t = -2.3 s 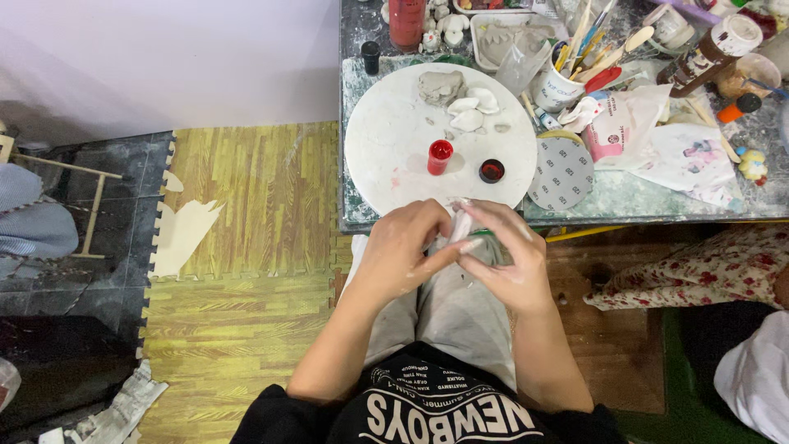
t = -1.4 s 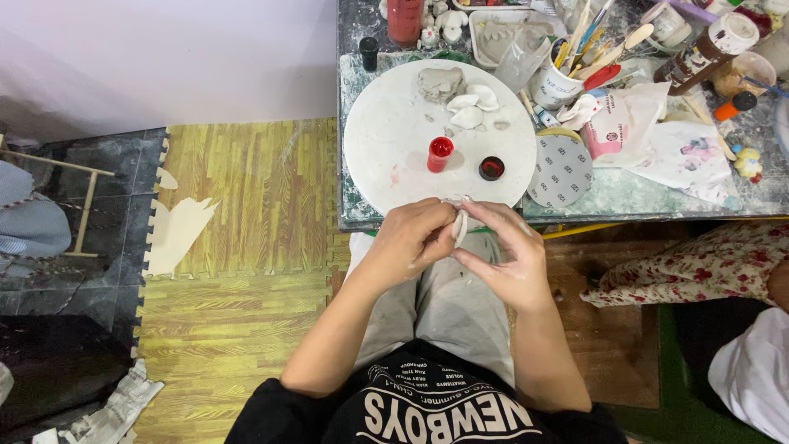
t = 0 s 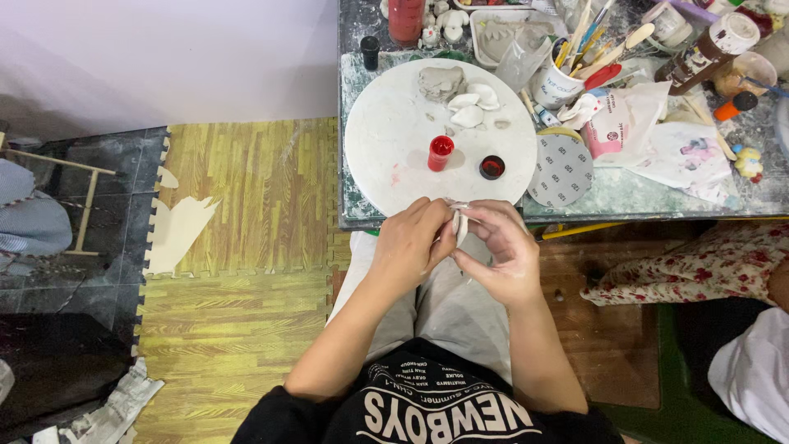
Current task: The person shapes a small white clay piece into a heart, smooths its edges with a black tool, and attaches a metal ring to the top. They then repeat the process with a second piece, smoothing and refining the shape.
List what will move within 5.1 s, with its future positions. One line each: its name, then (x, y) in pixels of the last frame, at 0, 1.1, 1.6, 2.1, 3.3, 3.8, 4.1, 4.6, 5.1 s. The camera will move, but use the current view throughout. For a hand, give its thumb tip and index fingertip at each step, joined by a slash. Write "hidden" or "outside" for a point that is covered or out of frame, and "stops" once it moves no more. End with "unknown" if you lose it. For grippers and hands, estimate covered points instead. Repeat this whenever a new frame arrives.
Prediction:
white clay heart with metal ring: (461, 227) (478, 232) (475, 234) (468, 232) (473, 225) (470, 236) (465, 228) (457, 238) (472, 238)
crumpled white wipe: (451, 217) (470, 225) (464, 224) (458, 224) (456, 223) (434, 224) (429, 218) (441, 241) (432, 231)
left hand: (454, 227)/(443, 222) (469, 240)/(460, 231) (464, 236)/(454, 229) (442, 215)/(445, 231) (443, 222)/(434, 227) (411, 204)/(410, 221) (405, 204)/(405, 223) (428, 232)/(427, 247) (392, 214)/(405, 220)
right hand: (453, 254)/(466, 211) (485, 235)/(467, 211) (482, 233)/(465, 211) (491, 228)/(464, 212) (475, 230)/(457, 215) (483, 237)/(455, 227) (478, 231)/(453, 208) (458, 257)/(449, 220) (484, 243)/(454, 213)

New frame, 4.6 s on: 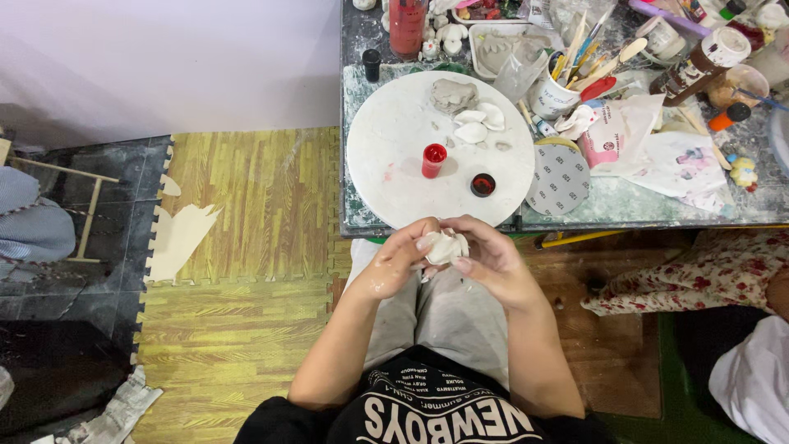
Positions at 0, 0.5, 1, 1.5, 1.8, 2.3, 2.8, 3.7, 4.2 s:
white clay heart with metal ring: (457, 245) (472, 245) (476, 232) (461, 234) (454, 260) (463, 269) (485, 255) (461, 253) (455, 257)
crumpled white wipe: (441, 248) (432, 238) (416, 222) (402, 215) (394, 210) (373, 195) (369, 167) (403, 160) (403, 160)
left hand: (429, 240)/(428, 254) (393, 221)/(406, 228) (375, 203)/(379, 218) (368, 198)/(372, 204) (360, 182)/(374, 182) (335, 173)/(343, 188) (362, 167)/(362, 175) (448, 250)/(423, 223) (440, 247)/(429, 253)
right hand: (458, 264)/(449, 228) (484, 251)/(454, 220) (499, 217)/(455, 213) (484, 220)/(448, 219) (470, 242)/(437, 248) (476, 249)/(446, 256) (502, 237)/(465, 244) (475, 237)/(450, 225) (465, 248)/(446, 231)

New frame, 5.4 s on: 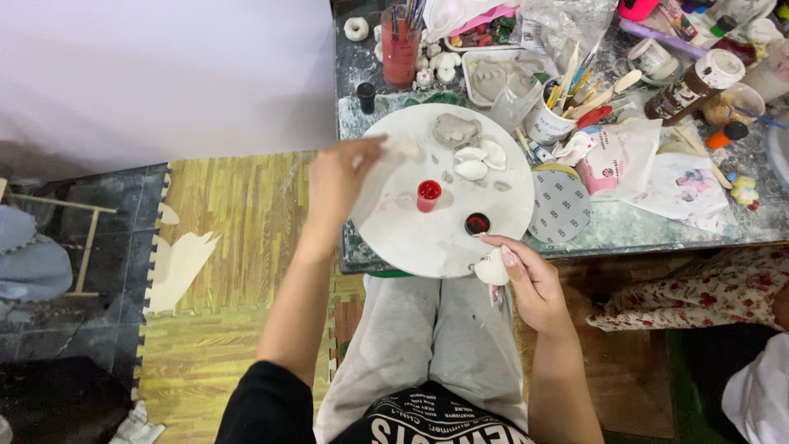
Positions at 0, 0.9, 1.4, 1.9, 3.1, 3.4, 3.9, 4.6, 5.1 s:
white clay heart with metal ring: (492, 268) (504, 243) (483, 251) (473, 258) (464, 264) (460, 260) (440, 239) (359, 217) (319, 207)
left hand: (379, 152)/(382, 141) (390, 171)/(395, 145) (476, 277)/(460, 225) (450, 248)/(481, 244) (439, 250)/(473, 241) (438, 246)/(472, 244) (424, 225)/(462, 219) (335, 211)/(370, 192) (292, 203)/(322, 180)
right hand: (506, 254)/(484, 240) (487, 263)/(505, 213) (472, 271)/(486, 232) (465, 288)/(471, 234) (454, 281)/(487, 250) (456, 282)/(479, 250) (557, 249)/(547, 249) (477, 280)/(538, 191) (515, 220)/(520, 200)

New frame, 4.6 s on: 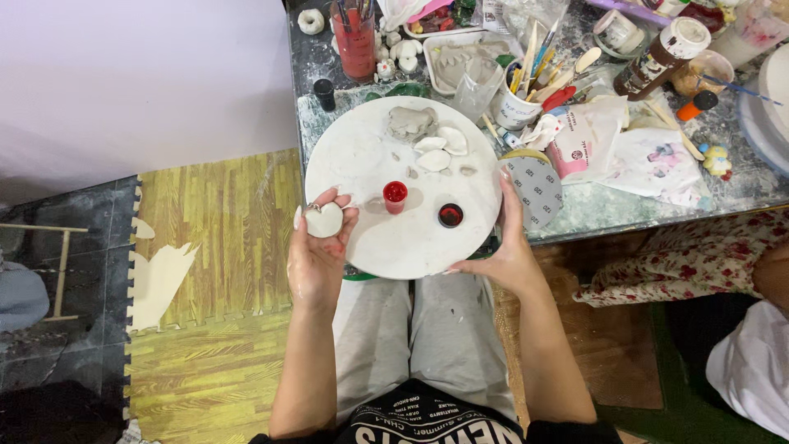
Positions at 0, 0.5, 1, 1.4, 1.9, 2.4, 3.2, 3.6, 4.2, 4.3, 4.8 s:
white clay heart with metal ring: (323, 220) (283, 212) (222, 241) (237, 220) (287, 197) (279, 221) (335, 190) stops
round white board: (403, 187) (395, 190) (344, 214) (368, 201) (401, 186) stops
small red paint jar: (394, 196) (384, 198) (326, 224) (356, 206) (393, 185) (399, 194) (399, 194) (399, 194) (399, 194) (397, 191) (413, 222)
black paint jar cap: (450, 215) (439, 220) (387, 245) (416, 233) (450, 212) (455, 210) (458, 199) (433, 189) (420, 183) (415, 185) (431, 215)
left hand: (296, 216)/(332, 192) (252, 211)/(283, 183) (188, 243)/(220, 208) (201, 217)/(240, 183) (253, 186)/(294, 156) (249, 214)/(290, 186) (333, 185)/(343, 165) (341, 180)/(349, 164) (393, 220)/(370, 176) (408, 215)/(386, 179) (423, 242)/(410, 215)
right hand: (451, 272)/(505, 177) (486, 208)/(491, 187) (432, 235)/(445, 205) (462, 225)/(473, 197) (500, 201)/(508, 174) (489, 211)/(513, 177) (456, 214)/(474, 176) (435, 206)/(439, 154) (418, 206)/(395, 155) (415, 208)/(392, 158) (439, 234)/(431, 203)

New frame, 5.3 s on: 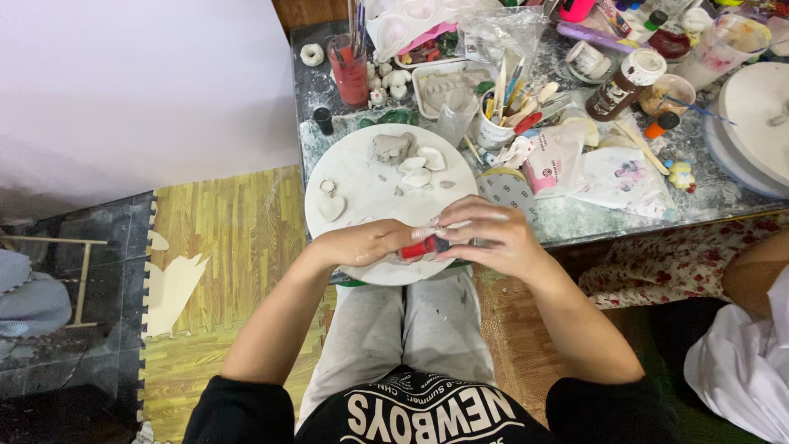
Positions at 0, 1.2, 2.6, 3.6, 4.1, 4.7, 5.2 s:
small red paint jar: (417, 248) (426, 244) (349, 95) (343, 115) stops
black paint jar cap: (440, 243) (443, 240) (351, 89) (344, 110) stops
clear plastic cup: (455, 118) (455, 118) (455, 118) (455, 118) (458, 107) (444, 87) (447, 110)
white cup of sculpting tools: (496, 127) (496, 127) (496, 127) (496, 127) (504, 117) (531, 104) (516, 108)
left hand: (422, 234)/(416, 254) (429, 224)/(417, 242) (362, 99)/(350, 70) (353, 120)/(346, 86) (476, 122)/(454, 51) (464, 95)/(460, 56) (463, 123)/(459, 86)
right hand: (445, 256)/(447, 234) (445, 242)/(439, 226) (539, 181)/(549, 174) (511, 155)/(569, 124) (484, 128)/(567, 58) (511, 105)/(580, 48) (502, 114)/(560, 53)

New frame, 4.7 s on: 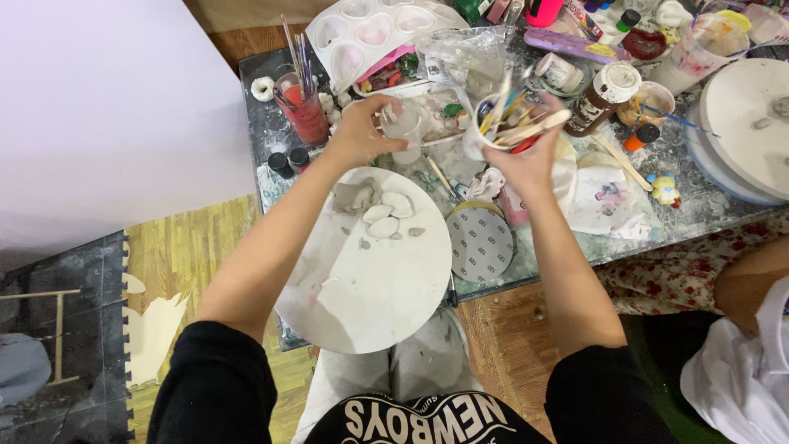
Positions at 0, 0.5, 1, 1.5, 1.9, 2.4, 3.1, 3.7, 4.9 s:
clear plastic cup: (402, 128) (408, 149) stops
white cup of sculpting tools: (498, 133) (483, 138) (466, 154) stops
clear plastic bag: (464, 58) (464, 58) (464, 58) (464, 58) (476, 62) (490, 65) (501, 84) (496, 79) (496, 79)
left hand: (421, 141)/(413, 98) (425, 168)/(418, 125) (434, 165)/(413, 112) (440, 174)/(406, 82) (436, 98)/(429, 64) (432, 61)/(418, 41) (423, 81)/(422, 69) (345, 174)/(350, 153) (308, 282)/(273, 250)
right hand: (476, 140)/(544, 77) (467, 152)/(523, 83) (448, 162)/(506, 103) (583, 88)/(581, 78) (487, 73)/outside (507, 47)/(508, 37) (503, 71)/(506, 65) (528, 204)/(533, 184) (390, 239)/(408, 204)

